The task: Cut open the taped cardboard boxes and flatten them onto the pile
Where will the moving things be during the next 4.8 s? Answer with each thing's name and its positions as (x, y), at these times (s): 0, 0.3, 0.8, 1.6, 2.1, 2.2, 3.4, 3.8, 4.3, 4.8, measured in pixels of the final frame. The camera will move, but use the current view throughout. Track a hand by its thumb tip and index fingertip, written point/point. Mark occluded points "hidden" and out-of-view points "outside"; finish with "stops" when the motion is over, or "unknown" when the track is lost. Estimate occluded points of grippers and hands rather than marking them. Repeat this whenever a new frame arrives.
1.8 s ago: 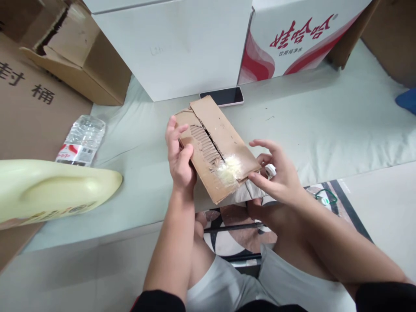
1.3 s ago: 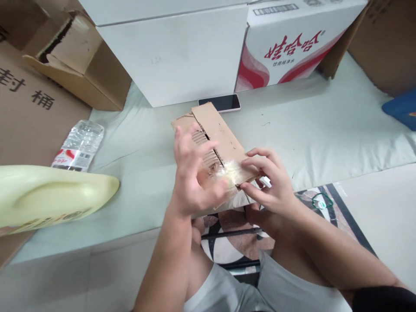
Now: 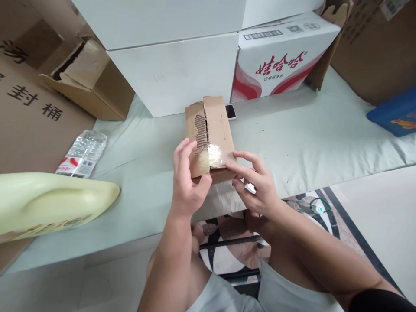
small cardboard box with torn top: (211, 139) (211, 137) (224, 139) (231, 143) (234, 143) (234, 143) (237, 144) stops
white utility knife: (250, 187) (250, 188) (262, 188) (295, 188) (296, 194) (296, 193) (299, 176) (286, 172) (280, 167) (300, 171)
left hand: (207, 170)/(198, 144) (216, 170)/(200, 140) (223, 171)/(214, 140) (226, 177)/(220, 145) (229, 179)/(222, 145) (229, 179)/(222, 145) (233, 182)/(224, 146) (231, 181)/(226, 149) (232, 181)/(228, 150) (212, 175)/(219, 145)

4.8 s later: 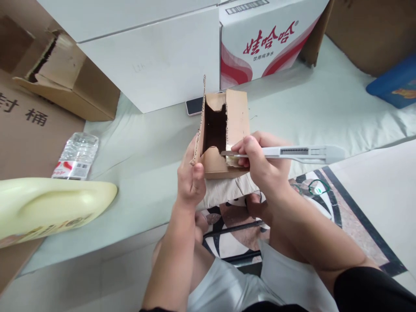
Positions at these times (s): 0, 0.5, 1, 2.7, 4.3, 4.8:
small cardboard box with torn top: (223, 133) (209, 128) (194, 128) (192, 156) outside (336, 16)
white utility knife: (286, 153) (343, 146) (247, 131) stops
left hand: (198, 165)/(205, 134) (181, 156)/(184, 138) (161, 156)/(155, 146) (146, 155)/(154, 163) (160, 150)/(157, 144) (151, 160)/(140, 149)
right hand: (241, 136)/(237, 159) (307, 113)/(301, 116) (232, 153)/(226, 150) (239, 146)/(236, 141) (355, 23)/(369, 26) (324, 49)/(321, 46)

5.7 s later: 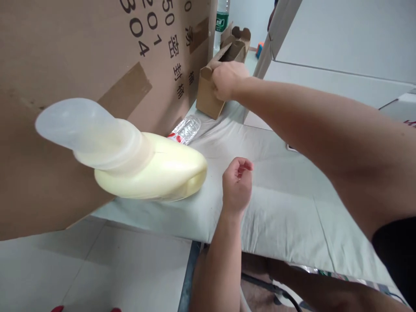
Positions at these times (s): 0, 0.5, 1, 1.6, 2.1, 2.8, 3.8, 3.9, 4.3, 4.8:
small taped cardboard box: (220, 82) (306, 191) (349, 215) (339, 218) (370, 176) (379, 182) (362, 183) (378, 191) (391, 198) (382, 195)
white utility knife: (358, 193) (358, 193) (358, 193) (358, 193) (358, 193) (358, 193) outside outside outside outside
left hand: (247, 173)/(251, 169) (268, 177)/(264, 153) (304, 181)/(292, 177) (304, 180)/(317, 177) unknown
right hand: (207, 89)/(214, 89) (381, 255)/(395, 272) (396, 252)/outside (410, 262)/(376, 223) outside/(408, 214) (402, 229)/(389, 217) outside outside outside outside

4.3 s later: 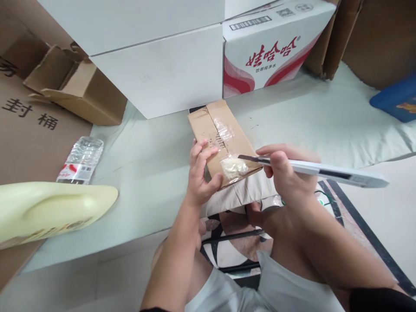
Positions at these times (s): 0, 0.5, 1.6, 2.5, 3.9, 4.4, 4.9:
small taped cardboard box: (224, 145) (220, 146) (223, 144) (195, 135) (207, 134) (213, 140) (194, 160)
white utility knife: (315, 170) (294, 174) (308, 166) (263, 139) hidden hidden (246, 129)
left hand: (222, 175)/(217, 152) (218, 175)/(230, 169) (218, 174)/(230, 167) (162, 157)/(161, 147) unknown
right hand: (266, 152)/(260, 158) (243, 158)/(242, 163) (253, 156)/(257, 174) (254, 148)/(256, 142) (236, 157)/(237, 148) (260, 138)/(255, 144) (257, 152)/(249, 162)

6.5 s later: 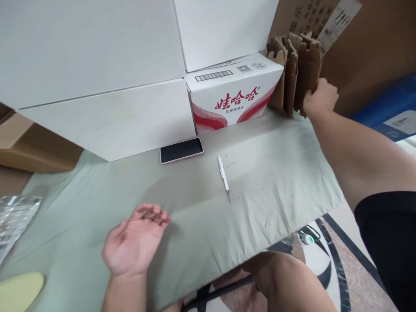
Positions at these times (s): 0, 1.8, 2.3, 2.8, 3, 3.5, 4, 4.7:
small taped cardboard box: (36, 143) (36, 143) (36, 143) (36, 143) (36, 143) (21, 149) (84, 213) (130, 272)
stack of flattened cardboard: (281, 74) (303, 63) (284, 69) (293, 96) stops
left hand: (125, 218)/(144, 209) (125, 215)/(143, 214) (113, 224)/(138, 217) (17, 288)/(76, 256) outside/(10, 302) outside outside outside/(13, 286)
right hand: (308, 82)/(311, 96) (287, 96)/(292, 86) (271, 110)/(282, 96) unknown

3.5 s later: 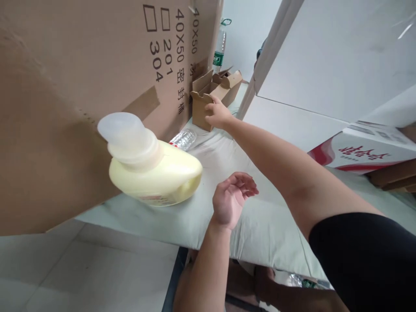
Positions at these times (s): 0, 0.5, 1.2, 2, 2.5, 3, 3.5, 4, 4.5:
small taped cardboard box: (209, 102) (249, 160) (303, 213) (299, 197) (303, 208) (300, 179) (326, 205) (313, 209) (312, 209)
white utility knife: (323, 199) (323, 199) (323, 199) (323, 199) (323, 199) (323, 199) (323, 199) (323, 199) (348, 194)
left hand: (232, 177)/(249, 183) (244, 205)/(245, 198) (282, 187)/(273, 177) (277, 181)/(270, 175) (290, 185)/(290, 180) (268, 171)/(266, 180) (290, 199)/(276, 200) (318, 207)/(319, 198) (319, 207)/(312, 196)
right hand: (207, 119)/(202, 109) (307, 174)/(304, 176) (374, 269)/(351, 250) (339, 219)/(380, 204) (380, 250)/(358, 221) (366, 251)/(343, 221) (373, 242)/(345, 220) (335, 210)/(330, 201) (343, 205)/(340, 206)

